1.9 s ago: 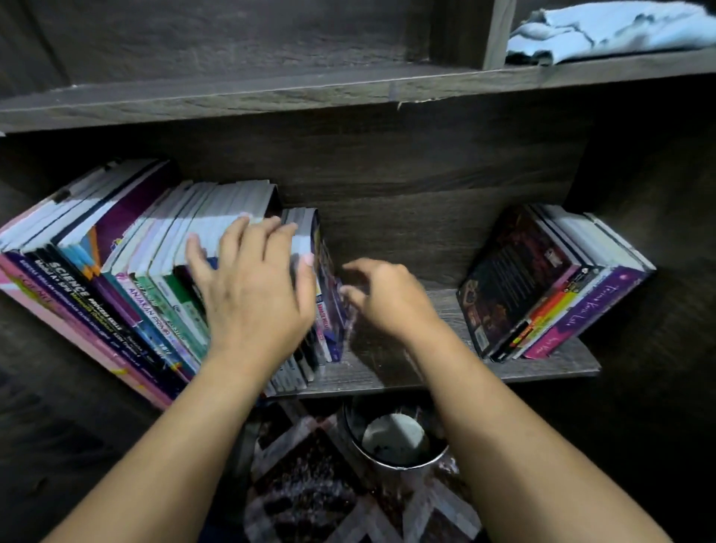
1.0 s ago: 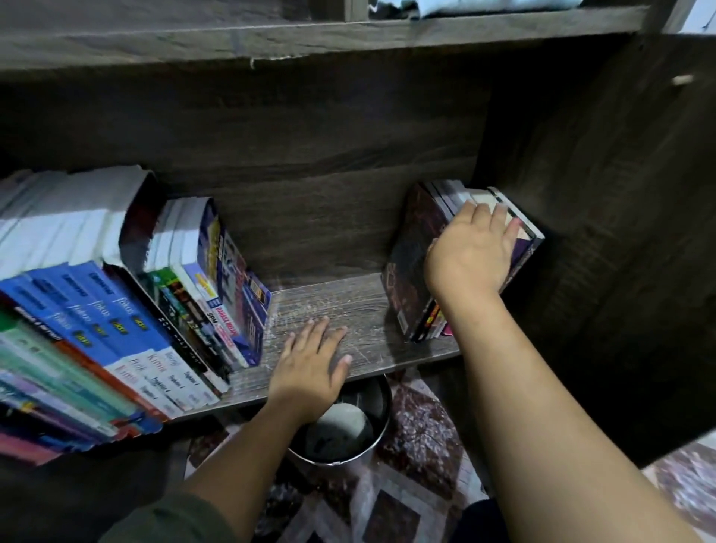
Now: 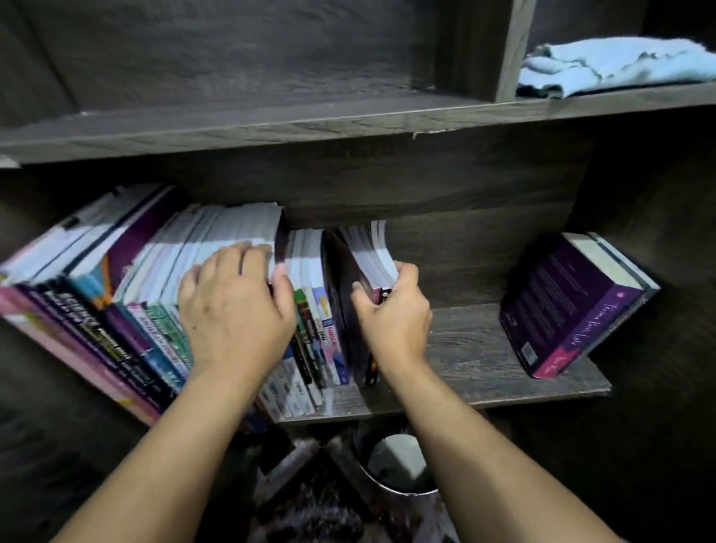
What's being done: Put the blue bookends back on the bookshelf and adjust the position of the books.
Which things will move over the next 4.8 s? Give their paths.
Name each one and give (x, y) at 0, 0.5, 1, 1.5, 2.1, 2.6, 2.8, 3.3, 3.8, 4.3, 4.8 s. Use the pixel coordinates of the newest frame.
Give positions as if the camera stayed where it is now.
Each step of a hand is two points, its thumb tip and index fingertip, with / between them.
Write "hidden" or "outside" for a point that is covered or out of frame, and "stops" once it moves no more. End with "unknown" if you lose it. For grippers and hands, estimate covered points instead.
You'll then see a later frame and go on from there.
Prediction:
bunch of thin colorful paperbacks: (365, 289) (346, 301) stops
thick purple book with thin gray book: (576, 302) (576, 302) (576, 302) (552, 314) (537, 302) (410, 288) (386, 299) (377, 296) (377, 299) (374, 265) (374, 265)
left hand: (276, 269)/(261, 253) (275, 274)/(258, 248) (285, 282)/(265, 252) (455, 367)/(449, 337) (451, 379)/(444, 345) (303, 271)/(279, 248) (292, 277)/(274, 261) (293, 283)/(268, 254) (297, 280)/(269, 246) (255, 272)/(227, 252) (231, 281)/(213, 265)
right hand: (359, 281)/(390, 268) (334, 335)/(351, 253) (356, 343)/(364, 267) (534, 277)/(560, 245) (531, 281)/(566, 271) (403, 271)/(433, 263) (358, 280)/(391, 265) (329, 336)/(386, 244) (325, 336)/(388, 246) (310, 332)/(363, 244) (302, 336)/(313, 272)

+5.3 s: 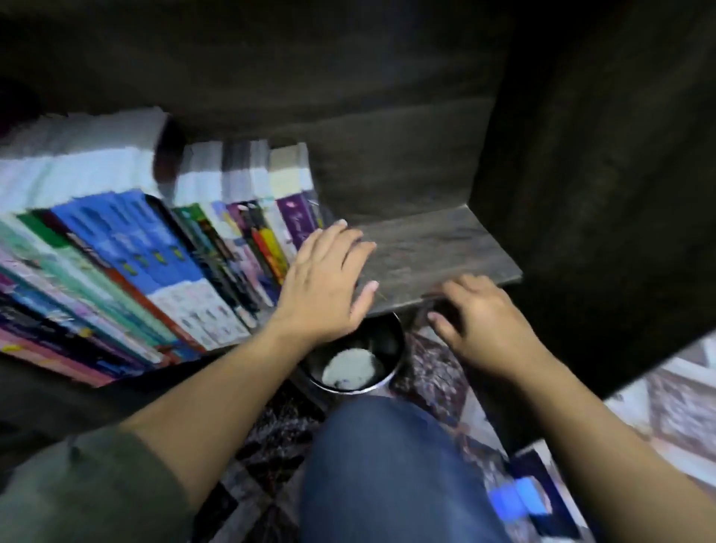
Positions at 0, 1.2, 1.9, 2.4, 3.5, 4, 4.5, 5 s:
bunch of thin colorful paperbacks: (255, 218) (255, 218) (255, 218) (255, 218) (255, 218) (281, 252) (292, 217) (291, 217)
thick purple book with thin gray book: (298, 196) (298, 196) (298, 196) (298, 196) (298, 196) (309, 227) (325, 221) (322, 221)
blue metal bookend: (535, 498) (525, 491) (581, 535) (528, 405) (398, 231) (404, 235) (400, 228) (358, 215)
group of small green and blue paperbacks: (213, 230) (213, 230) (213, 230) (213, 230) (213, 230) (208, 210) (241, 213) (238, 214)
left hand: (371, 282)/(362, 245) (622, 403)/(662, 398) (626, 386)/(625, 378) (371, 306)/(367, 269) (315, 184)/(246, 179) (329, 182)/(241, 169) (347, 196)/(267, 167) (341, 182)/(267, 157)
right hand: (431, 317)/(436, 295) (564, 492)/(554, 475) (617, 538)/(610, 506) (547, 386)/(537, 363) (415, 203)/(417, 167) (417, 220)/(414, 159) (412, 216)/(411, 162) (366, 219)/(358, 207)

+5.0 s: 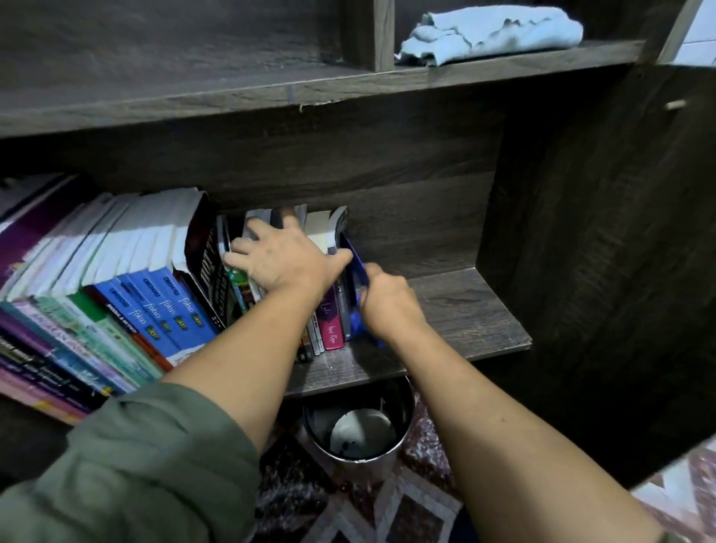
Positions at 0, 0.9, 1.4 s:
bunch of thin colorful paperbacks: (300, 286) (278, 299) (268, 291)
thick purple book with thin gray book: (330, 286) (313, 288) (313, 288)
blue metal bookend: (358, 291) (341, 312) (345, 317)
group of small green and blue paperbacks: (253, 280) (233, 263) (231, 261)
left hand: (348, 252)/(283, 229) (296, 299)/(279, 227) (305, 310)/(275, 238)
right hand: (371, 285)/(364, 273) (328, 293)/(312, 265) (342, 300)/(344, 247)

